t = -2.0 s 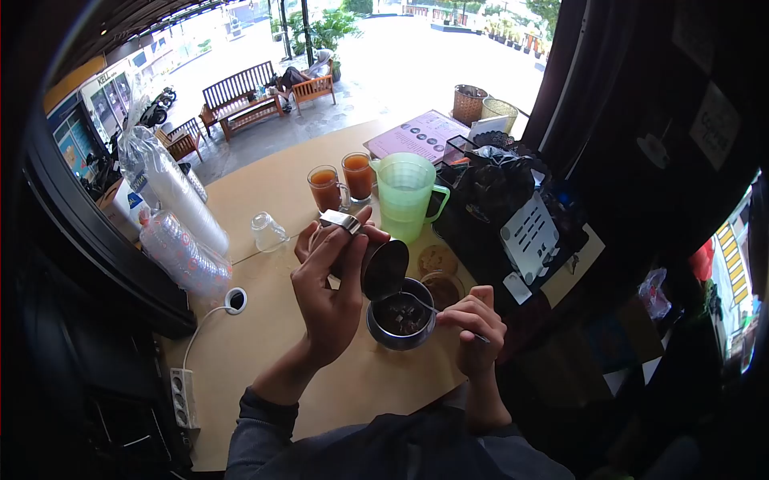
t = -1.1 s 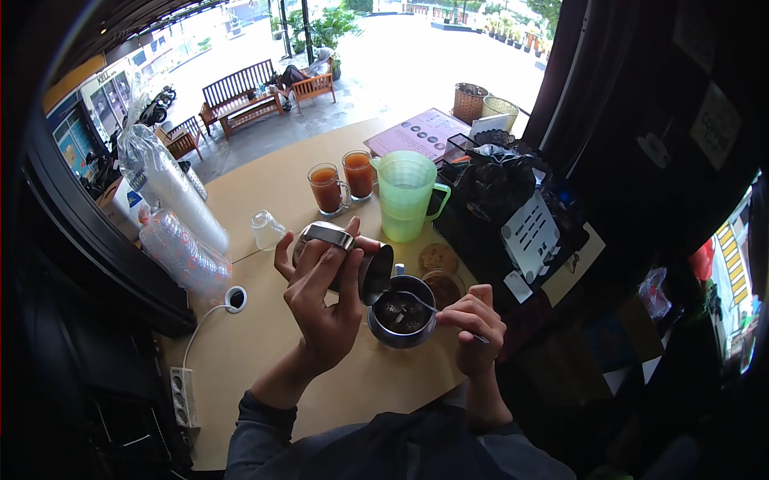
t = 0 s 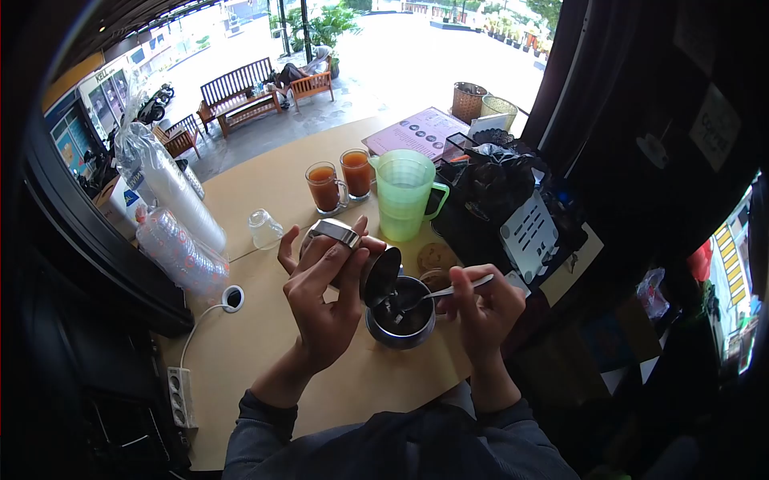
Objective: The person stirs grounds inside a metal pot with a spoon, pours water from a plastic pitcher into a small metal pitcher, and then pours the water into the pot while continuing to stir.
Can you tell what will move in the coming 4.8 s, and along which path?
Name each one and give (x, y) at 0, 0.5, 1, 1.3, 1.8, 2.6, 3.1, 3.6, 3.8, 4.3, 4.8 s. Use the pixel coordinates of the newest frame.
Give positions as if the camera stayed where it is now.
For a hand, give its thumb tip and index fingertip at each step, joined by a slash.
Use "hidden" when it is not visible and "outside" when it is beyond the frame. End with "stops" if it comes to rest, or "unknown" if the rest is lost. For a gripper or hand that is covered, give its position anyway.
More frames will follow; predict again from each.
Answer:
small metal pitcher: (353, 263) (351, 263) (357, 267) (360, 269) (366, 271) (363, 264) (359, 273) (361, 270) (356, 261) (360, 245) (363, 247)
metal spoon: (446, 290) (439, 301) (447, 295) (430, 329) (437, 324) (442, 325) (427, 332) (436, 298) (441, 290) (440, 276) (440, 275)
left hand: (353, 249)/(370, 244) (319, 230)/(327, 216) (334, 235)/(348, 223) (339, 234)/(358, 230) (360, 240)/(375, 228) (378, 259)/(391, 234) (361, 255)/(374, 237) (362, 253)/(372, 235) (367, 257)/(379, 233) (375, 257)/(383, 228) (376, 263)/(386, 234)
right hand: (459, 265)/(459, 277) (420, 286)/(426, 288) (455, 301)/(454, 295) (423, 359)/(431, 337) (434, 356)/(435, 330) (443, 358)/(443, 330) (422, 360)/(416, 332) (433, 307)/(434, 298) (452, 279)/(446, 286) (460, 261)/(449, 275) (460, 260)/(449, 276)

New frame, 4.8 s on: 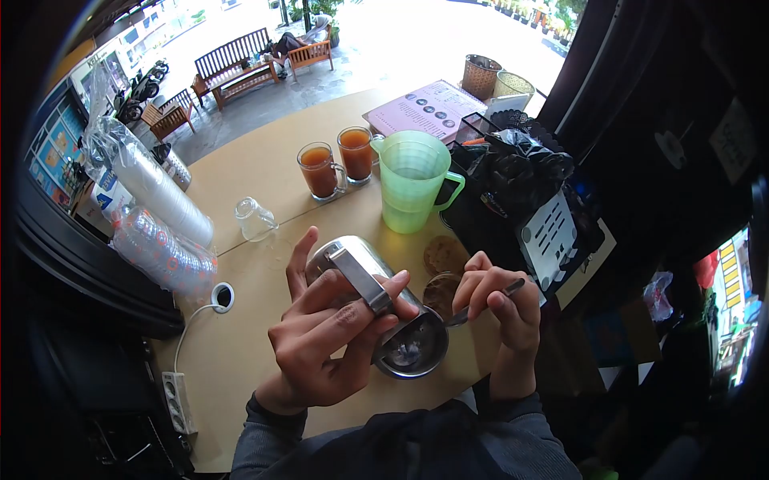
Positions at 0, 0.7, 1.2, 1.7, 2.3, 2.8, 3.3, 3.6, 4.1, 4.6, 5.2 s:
small metal pitcher: (367, 288) (367, 291) (369, 283) (362, 285) (364, 289) (361, 288) (362, 289) (364, 292) (363, 299) (373, 301) (368, 316)
metal spoon: (463, 314) (451, 361) (454, 354) (447, 366) (465, 346) (463, 356) (434, 376) (451, 373) (466, 381) (469, 387) (462, 389)
left hand: (384, 307)/(399, 274) (396, 305)/(408, 267) (398, 298)/(414, 262) (382, 295)/(396, 265) (388, 304)/(404, 269) (393, 301)/(406, 268) (396, 303)/(406, 267) (401, 309)/(412, 273) (390, 310)/(399, 273) (413, 315)/(425, 279) (396, 315)/(402, 280)
right hand: (490, 301)/(472, 313) (438, 405)/(456, 379) (450, 395)/(452, 363) (452, 412)/(452, 376) (475, 377)/(463, 349) (482, 383)/(466, 352) (414, 418)/(433, 389) (439, 425)/(447, 387) (467, 436)/(468, 392) (467, 441)/(467, 396) (446, 438)/(462, 399)

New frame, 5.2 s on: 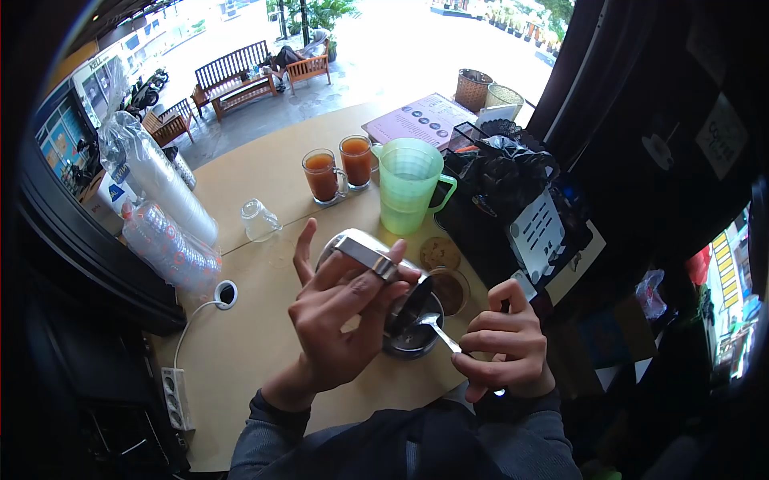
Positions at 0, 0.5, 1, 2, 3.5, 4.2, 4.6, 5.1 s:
small metal pitcher: (375, 278) (342, 269) (349, 284) (354, 287) hidden (352, 284) stops
metal spoon: (459, 352) (468, 347) (449, 326) (455, 345) (463, 315) (481, 308) (479, 305) (486, 305)
left hand: (398, 279)/(404, 246) (314, 234)/(329, 230) (335, 251)/(347, 251) (336, 258)/(348, 258) unknown
right hand: (447, 402)/(460, 361) (483, 390)/(468, 352) (445, 364)/(444, 333) (474, 376)/(464, 343) (461, 307)/(462, 313) (504, 303)/(492, 307) (498, 300)/(492, 304) (508, 297)/(498, 303)

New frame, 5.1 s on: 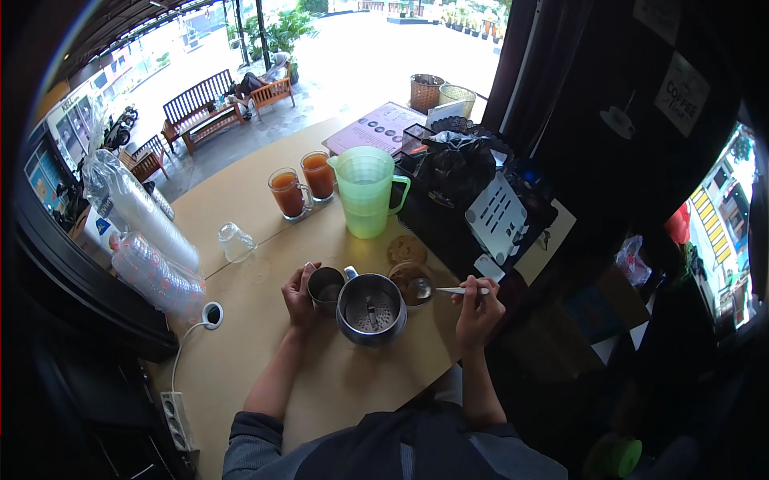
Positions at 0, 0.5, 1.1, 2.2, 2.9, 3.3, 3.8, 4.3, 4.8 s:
small metal pitcher: (326, 289) (327, 289) (327, 291) (313, 278) (326, 273) (328, 275) (322, 257) stops
metal spoon: (449, 289) (473, 284) (416, 312) (412, 311) (419, 312) (416, 316) (404, 305) (400, 296) (401, 295)
left hand: (307, 266)/(318, 266) (307, 266)/(318, 266) (307, 266)/(318, 266) (285, 255)/(300, 248) (304, 238)/(318, 221) (322, 239)/(332, 211) (342, 242)/(353, 222) (354, 252)/(366, 222) (354, 255)/(366, 224)
right hand: (469, 278)/(462, 286) (519, 273)/(499, 282) (438, 343)/(428, 313) (455, 336)/(437, 313) (455, 326)/(440, 310) (444, 329)/(430, 312) (426, 304)/(412, 303) (443, 289)/(421, 296) (444, 285)/(419, 292)

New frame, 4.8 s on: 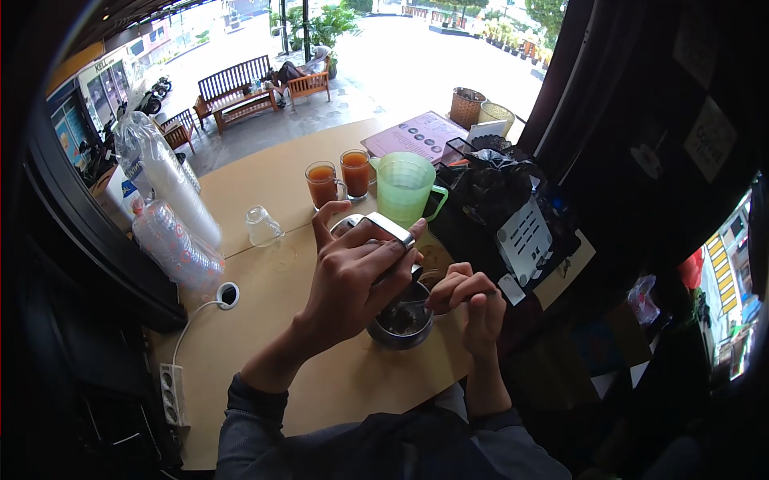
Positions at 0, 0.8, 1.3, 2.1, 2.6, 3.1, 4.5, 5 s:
small metal pitcher: (376, 252) (385, 253) (385, 254) (378, 256) (386, 257) (390, 254) (342, 292) (347, 297)
metal spoon: (440, 302) (443, 301) (448, 300) (457, 316) (455, 308) (457, 307) (437, 302) (445, 294)
left hand: (404, 258)/(419, 229) (426, 263)/(425, 257) (421, 259)/(434, 234) (420, 261)/(427, 234) (434, 271)/(442, 241) (436, 280)/(448, 264) (330, 258)/(346, 260) (338, 261)/(337, 268)
right hand: (484, 298)/(455, 301) (492, 293)/(463, 298) (491, 294)/(460, 300) (512, 329)/(478, 320) (502, 307)/(471, 309) (506, 309)/(475, 307) (467, 263)/(452, 290) (476, 271)/(447, 283)

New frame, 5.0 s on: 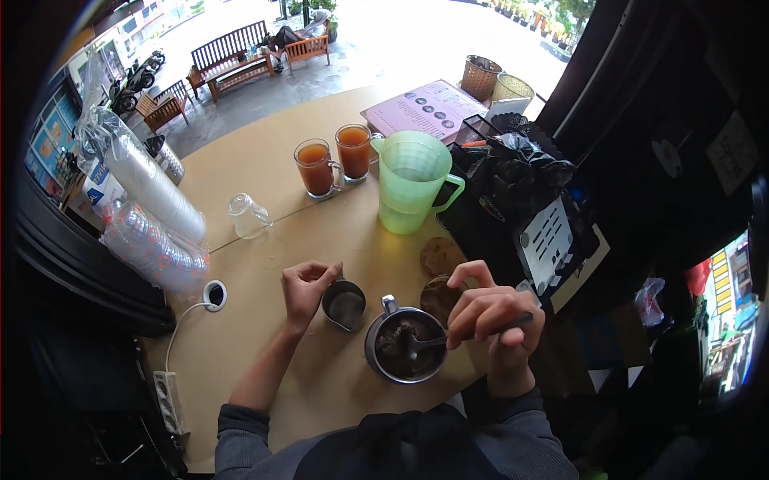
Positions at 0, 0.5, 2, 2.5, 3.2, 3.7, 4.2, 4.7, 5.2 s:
small metal pitcher: (344, 305) (341, 300) (341, 300) (341, 300) (337, 303) (323, 248) (326, 261) (334, 266) (341, 269)
metal spoon: (463, 336) (426, 345) (448, 344) (456, 319) stops
green plastic pitcher: (413, 181) (413, 181) (413, 181) (413, 181) (413, 189) (391, 196) (380, 221) (387, 227) (393, 231)
left hand: (333, 262)/(332, 268) (400, 383)/(401, 276) (397, 374)/(381, 266) (330, 276)/(328, 245) (327, 260)/(326, 276) (291, 221)/(295, 239) (297, 227)/(287, 253) (309, 230)/(297, 255) (316, 235)/(304, 258)
right hand: (514, 344)/(470, 336) (432, 378)/(425, 342) (500, 376)/(466, 346) (551, 267)/(512, 235) (449, 183)/(451, 212) (423, 177)/(458, 198) (377, 210)/(427, 200) (379, 218)/(441, 199) (383, 221)/(441, 204)

